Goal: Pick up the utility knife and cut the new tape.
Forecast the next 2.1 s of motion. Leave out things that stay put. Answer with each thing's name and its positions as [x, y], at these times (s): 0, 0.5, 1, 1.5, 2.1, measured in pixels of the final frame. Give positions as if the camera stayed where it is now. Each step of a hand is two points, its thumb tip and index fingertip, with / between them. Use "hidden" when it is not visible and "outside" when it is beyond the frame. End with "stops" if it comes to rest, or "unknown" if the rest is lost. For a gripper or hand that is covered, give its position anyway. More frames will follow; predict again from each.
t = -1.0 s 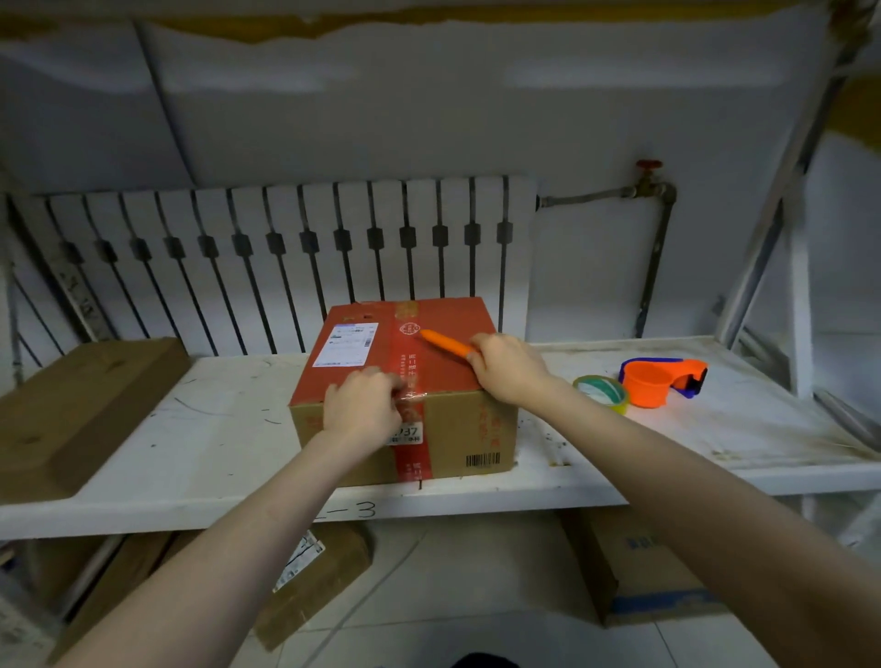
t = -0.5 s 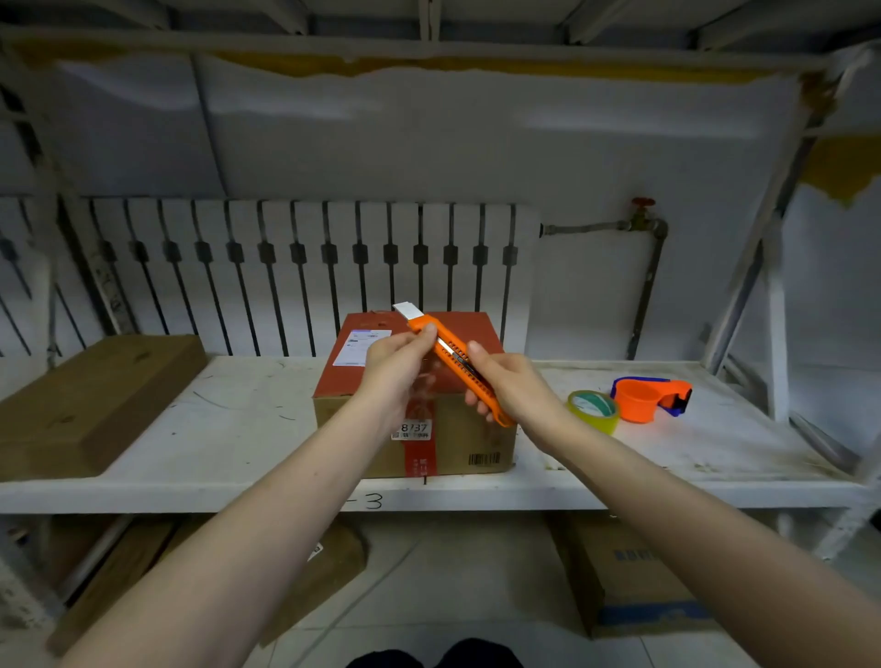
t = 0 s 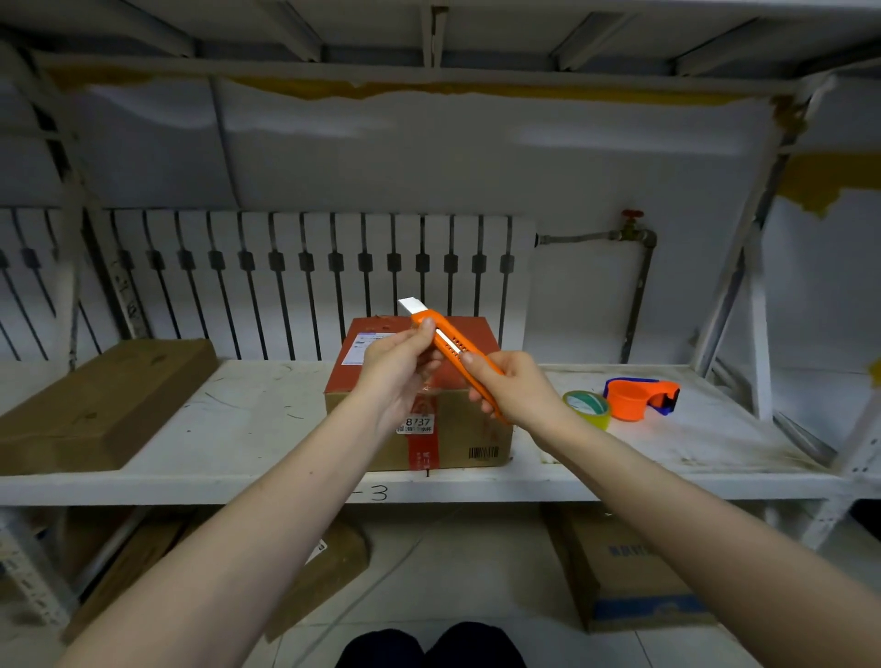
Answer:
orange utility knife: [456, 351] [462, 368] [477, 375] [555, 389] [537, 418]
left hand: [434, 326]/[441, 335] [428, 327]/[437, 335] [449, 337]/[453, 345] [467, 369]/[461, 357] [468, 375]/[464, 372]
right hand: [463, 350]/[460, 378] [463, 376]/[453, 382] [489, 388]/[481, 385] [556, 412]/[574, 423] [519, 431]/[548, 437]

